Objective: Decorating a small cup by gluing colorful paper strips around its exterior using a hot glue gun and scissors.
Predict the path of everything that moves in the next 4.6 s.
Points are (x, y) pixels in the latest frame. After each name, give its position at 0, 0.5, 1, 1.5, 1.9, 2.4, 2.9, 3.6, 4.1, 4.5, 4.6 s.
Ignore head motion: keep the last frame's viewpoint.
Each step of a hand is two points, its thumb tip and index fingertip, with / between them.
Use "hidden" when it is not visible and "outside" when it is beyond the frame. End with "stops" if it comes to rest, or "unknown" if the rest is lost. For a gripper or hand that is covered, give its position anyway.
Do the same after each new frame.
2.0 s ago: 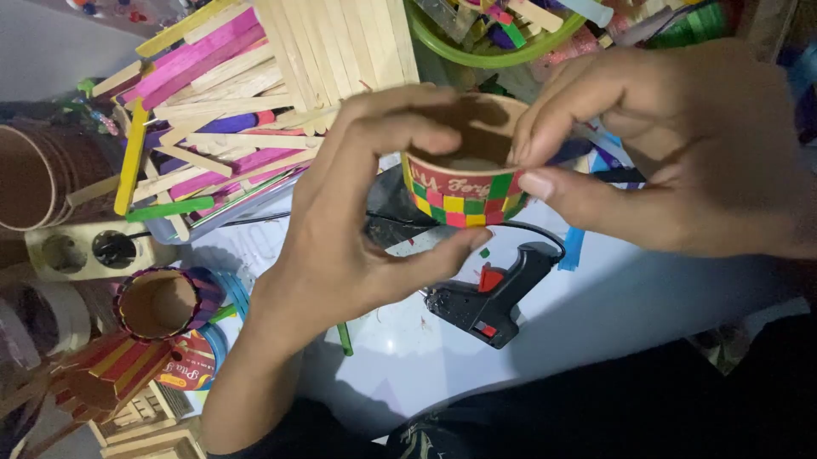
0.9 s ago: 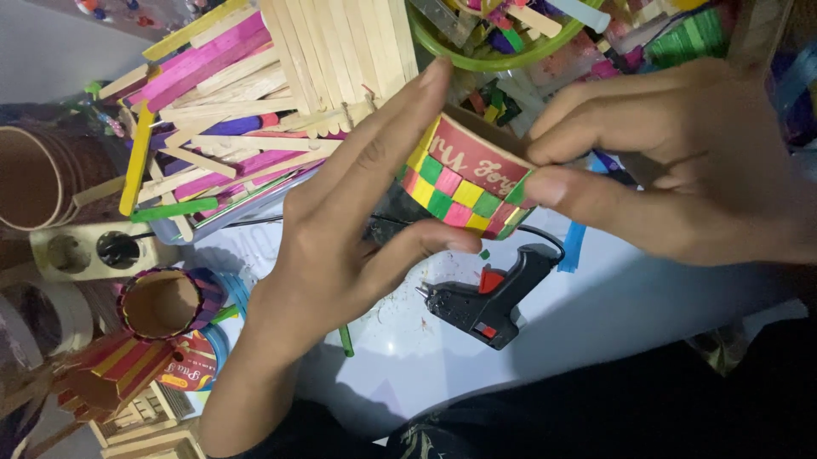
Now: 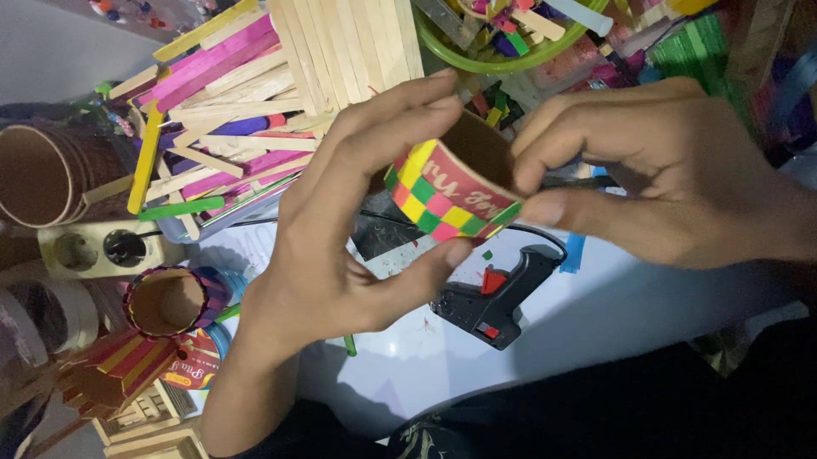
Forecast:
paper cup with colorful checkered tiles: (456, 179) (486, 179) (428, 130) (430, 142) (384, 121) (415, 151) (419, 166) (411, 181) (410, 218) stops
black hot glue gun: (489, 302) (489, 302) (489, 302) (489, 308) (485, 321) (642, 167) (612, 192) hidden hidden (637, 225) (637, 225)
left hand: (468, 231)/(443, 116) (494, 258)/(448, 81) (419, 186)/(368, 126) (416, 188)/(392, 154) (384, 192)/(357, 125) (407, 202)/(396, 180) (409, 226)/(400, 197) (409, 241)/(399, 205) (402, 243)/(359, 252) stops
right hand: (524, 214)/(517, 183) (530, 260)/(514, 200) (649, 160)/(645, 123) (540, 279)/(479, 282) (553, 321)/(469, 280) (639, 217)/(593, 93) (663, 210)/(628, 215) unknown

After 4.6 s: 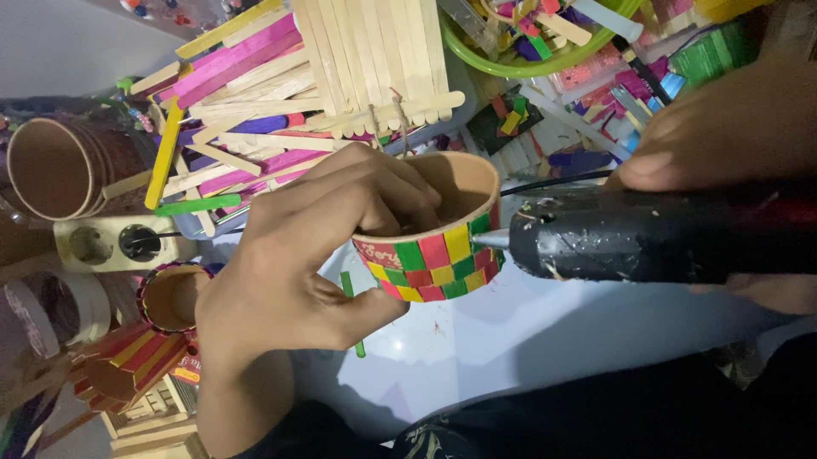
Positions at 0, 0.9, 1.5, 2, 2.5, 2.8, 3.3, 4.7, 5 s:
paper cup with colorful checkered tiles: (433, 227) (430, 232) (428, 235) (427, 233) (467, 234) (473, 246) (479, 243) (471, 243) (470, 246)
black hot glue gun: (655, 236) (648, 239) (646, 241) (662, 218) (690, 176) (629, 223) (608, 207) (671, 132) (627, 211)
left hand: (425, 254)/(381, 259) (427, 259)/(381, 263) (423, 261)/(379, 265) (420, 257)/(379, 263) (439, 259)/(438, 259) (445, 254)/(449, 258) (445, 254)/(459, 251) (435, 277)/(443, 257) (444, 277)/(444, 264)
right hand: (742, 175)/(719, 214) (634, 202)/(621, 206) (675, 233)/(602, 208) unknown

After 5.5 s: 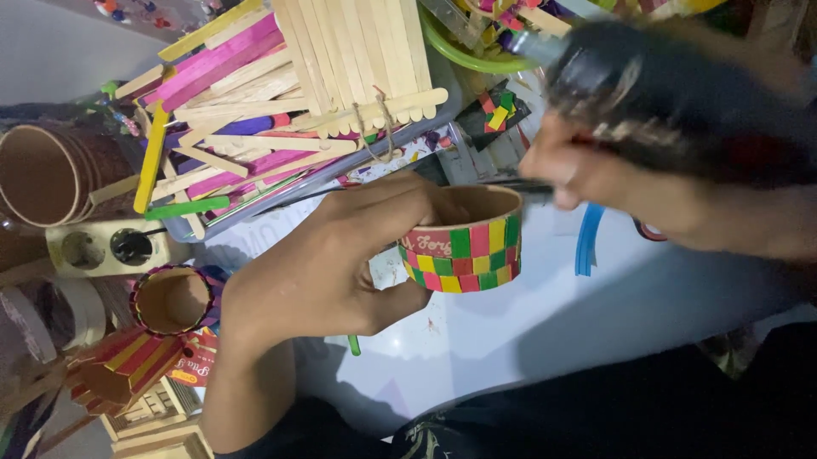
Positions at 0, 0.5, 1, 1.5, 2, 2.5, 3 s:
paper cup with colorful checkered tiles: (462, 238) (465, 237) (452, 237) (437, 210) (396, 183) (395, 186) (401, 193)
black hot glue gun: (670, 102) (626, 181) (666, 155) (646, 161) (619, 188) (608, 191) (602, 205)
left hand: (422, 277)/(420, 252) (421, 269)/(457, 239) (412, 262)/(428, 255) (407, 251)/(431, 209) (393, 236)/(409, 177) (393, 242)/(397, 189) (391, 245)/(403, 200)
right hand: (530, 163)/(565, 199) (512, 222)/(543, 171) (550, 181)/(565, 180) (560, 198)/(558, 144) (597, 235)/(577, 152) (613, 241)/(580, 136) (597, 250)/(559, 155)

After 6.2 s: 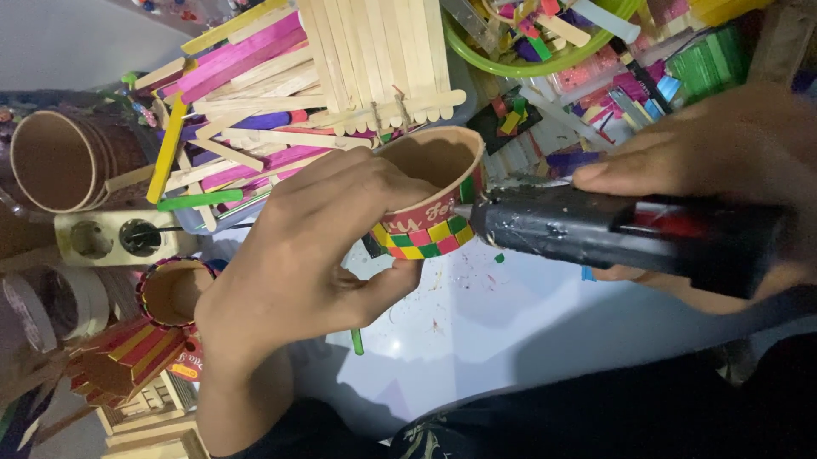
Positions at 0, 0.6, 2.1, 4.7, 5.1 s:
black hot glue gun: (619, 233) (619, 230) (609, 236) (604, 219) (600, 224)
left hand: (415, 242)/(426, 204) (409, 238)/(446, 166) (414, 242)/(437, 140) (405, 245)/(450, 147) (410, 247)/(450, 148)
right hand: (618, 282)/(581, 175) (632, 272)/(572, 169) (631, 297)/(579, 170) (595, 263)/(578, 162) (590, 268)/(578, 168)

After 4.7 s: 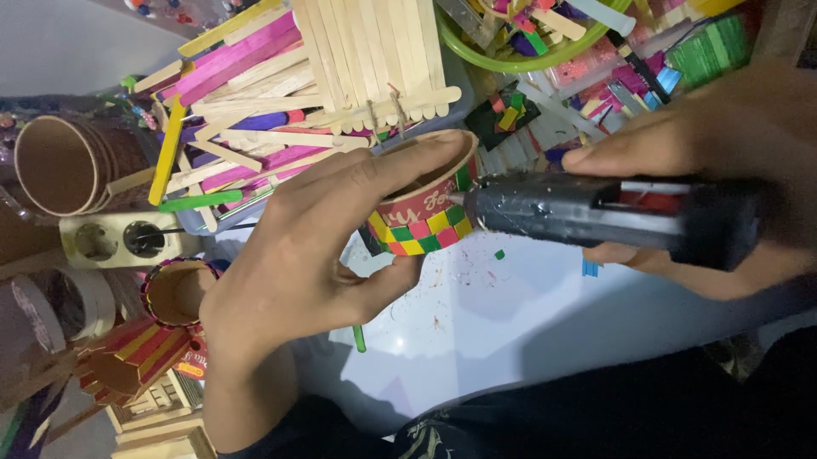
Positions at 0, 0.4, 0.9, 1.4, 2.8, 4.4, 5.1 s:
paper cup with colorful checkered tiles: (420, 194) (422, 194) (423, 199) (423, 202) (421, 196) (419, 192) (362, 95)
black hot glue gun: (603, 214) (601, 218) (621, 221) (617, 222) (606, 217) (633, 206) (481, 291)
left hand: (403, 243)/(444, 145) (407, 245)/(444, 146) (405, 245)/(443, 153) (402, 249)/(445, 153) (398, 248)/(445, 147) (398, 242)/(429, 131) (401, 187)/(336, 116)
right hand: (594, 258)/(575, 158) (589, 264)/(575, 163) (572, 191)/(612, 234) (611, 278)/(576, 166) (602, 274)/(572, 163) (578, 156)/(640, 254) (526, 289)/(507, 294)

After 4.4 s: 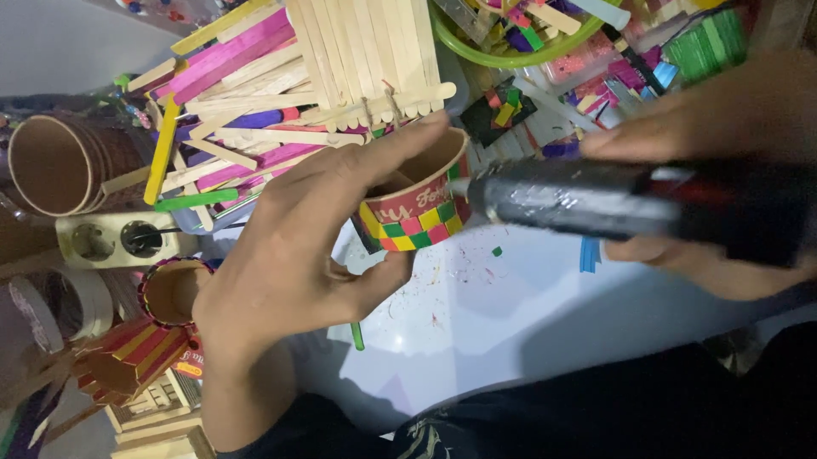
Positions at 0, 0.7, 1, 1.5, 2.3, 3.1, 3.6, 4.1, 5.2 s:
paper cup with colorful checkered tiles: (412, 191) (354, 94) (421, 156) (436, 180) (459, 167) (481, 180) (476, 180) (481, 187) (464, 177)
black hot glue gun: (625, 203) (476, 289) (485, 283) stops
small yellow stick piece: hidden hidden hidden hidden (540, 195) (512, 207) (498, 203) (498, 203) (527, 178)
left hand: (392, 242)/(421, 130) (394, 187)/(329, 115) (425, 233)/(415, 156) (407, 232)/(429, 189) (437, 219)/(453, 179) (460, 232)/(491, 184) (463, 234)/(488, 182) (459, 239)/(489, 188) (458, 223)/(480, 192)
right hand: (573, 154)/(635, 251) (522, 287)/(504, 292) (518, 263)/(505, 238) (553, 126)/(511, 113) (558, 208)/(529, 171) (510, 219)/(504, 190) (502, 211)/(491, 186) (504, 209)/(492, 186) (545, 201)/(524, 145)

